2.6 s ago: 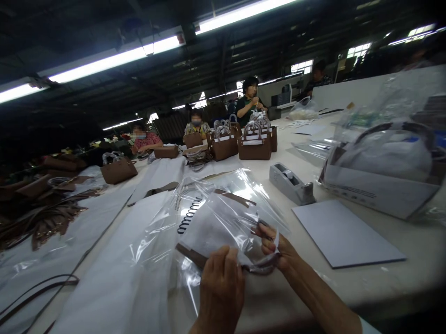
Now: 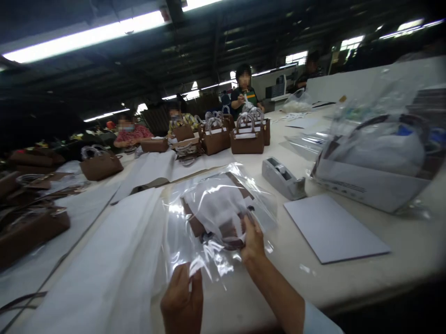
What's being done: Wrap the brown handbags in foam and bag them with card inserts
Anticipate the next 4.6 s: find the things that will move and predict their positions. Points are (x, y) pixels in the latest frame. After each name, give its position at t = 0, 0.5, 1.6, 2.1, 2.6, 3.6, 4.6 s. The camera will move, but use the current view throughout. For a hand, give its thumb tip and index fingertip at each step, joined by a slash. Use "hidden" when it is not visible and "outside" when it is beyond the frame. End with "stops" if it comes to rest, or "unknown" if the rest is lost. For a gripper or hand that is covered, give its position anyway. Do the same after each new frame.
foam-wrapped brown handbag: (219, 210) (217, 208) (217, 208) (217, 208) (217, 208) (217, 208) (219, 200)
clear plastic bag with logo: (213, 223) (214, 224) (214, 224) (195, 207) (208, 219) (218, 217) (221, 209)
white card insert: (333, 228) (321, 224) hidden (238, 252) (210, 201) (223, 193) (223, 193)
white card insert with grey back: hidden hidden (331, 229) (331, 229) (331, 229) (328, 205) (253, 294)
left hand: (199, 270)/(199, 265) (271, 290)/(271, 271) (284, 287)/(274, 287) (194, 237)/(197, 232) (214, 241)/(215, 230) (298, 238)/(298, 233) (228, 222)/(224, 217)
right hand: (243, 215)/(244, 212) (348, 259)/(327, 229) unknown

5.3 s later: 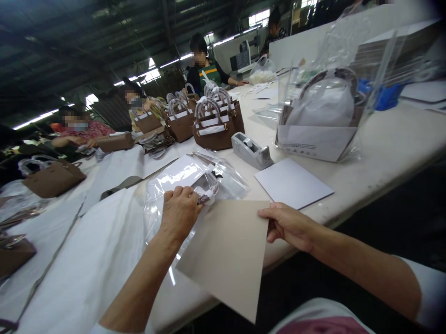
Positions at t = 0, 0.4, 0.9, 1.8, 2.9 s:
foam-wrapped brown handbag: (187, 188) (188, 187) (189, 181) (187, 186) (212, 243)
clear plastic bag with logo: (188, 197) (190, 200) (193, 194) (183, 197) (195, 237)
white card insert: (178, 179) (178, 179) (178, 179) (178, 179) (242, 264)
white card insert with grey back: (226, 255) (228, 221) (207, 205) hidden (162, 316)
left hand: (202, 204)/(198, 202) (204, 204)/(200, 203) (205, 200)/(199, 199) (191, 210)/(197, 210) (138, 143)/(144, 156)
right hand: (256, 214)/(253, 218) (254, 202)/(249, 203) (213, 192)/(212, 196) (240, 206)/(239, 209) (185, 137)/(200, 142)

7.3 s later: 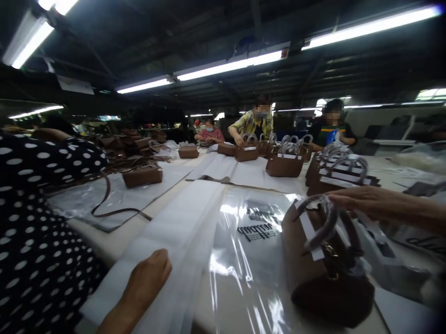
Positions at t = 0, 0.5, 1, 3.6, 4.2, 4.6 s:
brown handbag: (326, 264) (349, 271) (388, 281) (299, 276) (293, 287) (293, 284)
white foam sheet: (164, 250) (171, 264) (267, 257) (284, 174) (286, 239) (289, 238)
left hand: (168, 260)/(169, 265) (191, 198)/(194, 201) outside/(301, 319) (284, 169)/(273, 157) (286, 245)/(272, 220) (286, 244)/(285, 249)

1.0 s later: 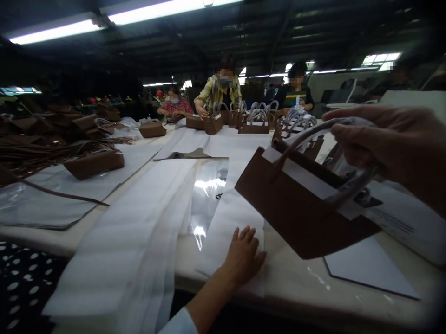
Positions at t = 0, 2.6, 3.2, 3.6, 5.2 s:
brown handbag: (307, 202) (246, 216) (246, 227) (245, 226) (263, 218)
white foam sheet: (233, 213) (235, 131) (243, 193) (243, 191) (266, 232)
left hand: (264, 257)/(259, 249) (234, 126)/(223, 115) (243, 198)/(231, 180) (241, 197)/(241, 200) (253, 227)/(253, 228)

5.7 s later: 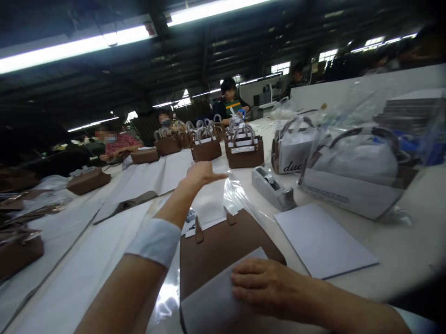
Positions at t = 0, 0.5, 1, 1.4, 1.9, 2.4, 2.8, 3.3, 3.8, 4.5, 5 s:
white foam sheet: (223, 288) (226, 238) (230, 242) (230, 240) (229, 241) (229, 244) (227, 245) (227, 243) (228, 245) (230, 254) (226, 256)
strip of clear tape: hidden hidden hidden hidden hidden (290, 204) (256, 246) (260, 270) hidden hidden hidden
left hand: (229, 177)/(217, 171) (247, 254)/(254, 241) (254, 266)/(260, 252) (252, 273)/(258, 257) (248, 279)/(256, 265) (247, 280)/(257, 266) (246, 281)/(255, 268) (247, 289)/(257, 268) (249, 295)/(268, 283) (190, 297)/(187, 285) (201, 274)/(201, 278)
right hand: (246, 304)/(234, 301) (255, 284)/(249, 277) (266, 276)/(265, 262) (290, 198)/(286, 193) unknown

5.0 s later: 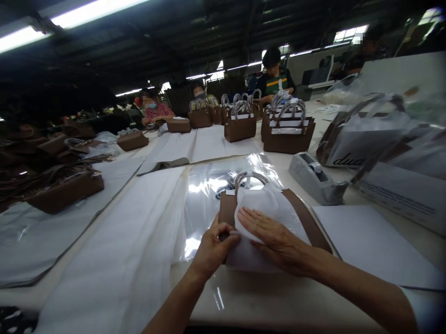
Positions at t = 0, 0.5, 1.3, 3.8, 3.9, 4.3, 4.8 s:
strip of clear tape: hidden hidden hidden (344, 191) (343, 202) (270, 236) (248, 257)
left hand: (240, 235)/(238, 238) (237, 233)/(237, 240) (234, 260)/(240, 250) unknown
right hand: (254, 244)/(238, 220) (256, 260)/(234, 246) (315, 221)/(306, 214) (347, 192)/(350, 198) (347, 194)/(350, 200) (284, 240)/(277, 242) (250, 254)/(250, 260)

